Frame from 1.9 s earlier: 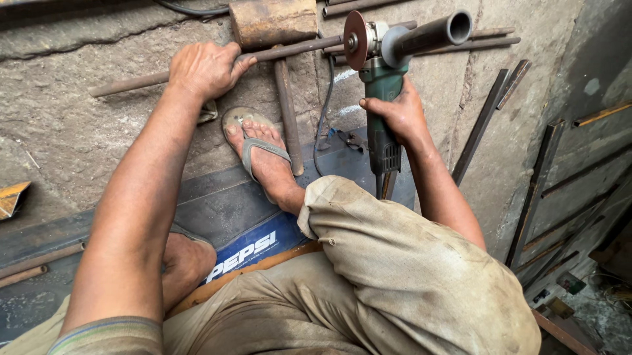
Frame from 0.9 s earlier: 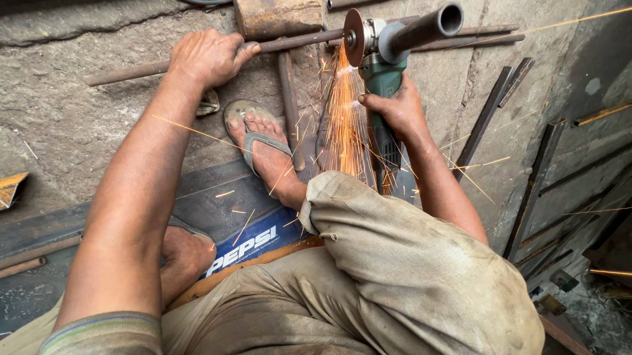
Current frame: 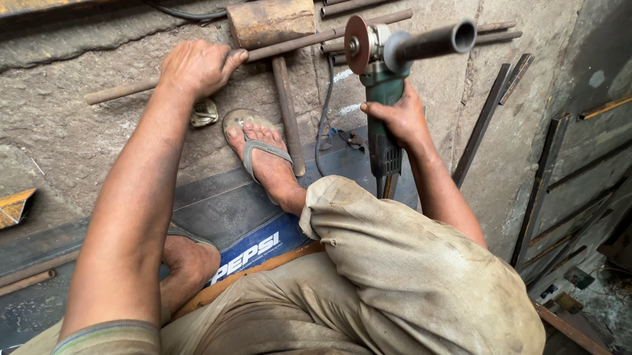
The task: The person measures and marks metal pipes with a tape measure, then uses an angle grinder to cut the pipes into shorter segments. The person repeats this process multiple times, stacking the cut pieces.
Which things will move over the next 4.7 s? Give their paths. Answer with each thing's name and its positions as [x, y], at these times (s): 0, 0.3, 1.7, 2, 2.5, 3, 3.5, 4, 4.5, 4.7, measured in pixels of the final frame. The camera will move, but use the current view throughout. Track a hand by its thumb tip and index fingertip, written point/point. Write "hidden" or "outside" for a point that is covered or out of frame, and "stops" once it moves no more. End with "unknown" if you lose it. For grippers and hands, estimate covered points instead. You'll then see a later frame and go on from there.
green angle grinder: [382, 93] [381, 95] [367, 92] [364, 91] [376, 100] [437, 101] [460, 98] [477, 95] [481, 115] [488, 129]
rusty metal pipe: [251, 56] [249, 55] [247, 57] [247, 56] [249, 59] [262, 47] stops
left hand: [248, 56]/[223, 68] [253, 51]/[224, 67] [250, 54]/[224, 66] [251, 54]/[225, 65] [250, 64]/[226, 63] [274, 80]/[262, 53] [356, 162]/[358, 151] [364, 164]/[364, 122] [359, 177]/[348, 144] [253, 92]/[248, 56]
right hand: [365, 109]/[382, 82] [362, 111]/[378, 86] [354, 109]/[371, 87] [352, 108]/[370, 87] [358, 116]/[370, 96] [380, 114]/[372, 108] [376, 95]/[366, 93] [384, 95]/[371, 85] [393, 124]/[403, 113] [426, 134]/[428, 132]

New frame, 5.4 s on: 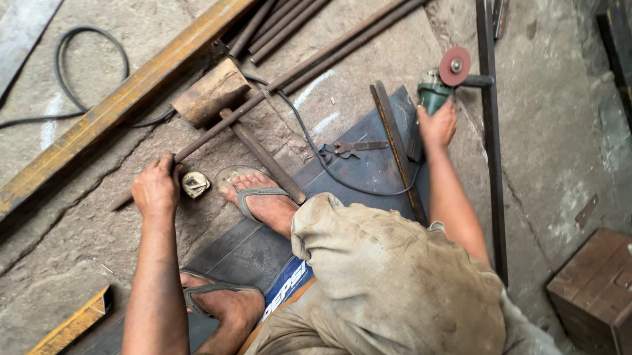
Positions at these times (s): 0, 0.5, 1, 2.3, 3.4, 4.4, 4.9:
green angle grinder: [433, 101] [435, 115] stops
rusty metal pipe: [237, 114] [227, 120] [228, 121] [322, 104] [339, 141] [350, 146] [351, 147]
pair of rusty metal pipes: [294, 22] [300, 27] [313, 39] [359, 113] [376, 150] [389, 154] [390, 156]
left hand: [181, 166]/[170, 160] [175, 165]/[164, 156] [173, 166]/[161, 157] [307, 130]/[311, 97] [342, 143]/[341, 124] [349, 149]/[344, 134] [350, 145]/[343, 133]
right hand: [420, 105]/[451, 94] [305, 28]/[295, 10] [308, 39]/[306, 39] [318, 130]/[326, 102] [349, 171]/[359, 156] [368, 178]/[373, 163] [366, 174]/[372, 162]

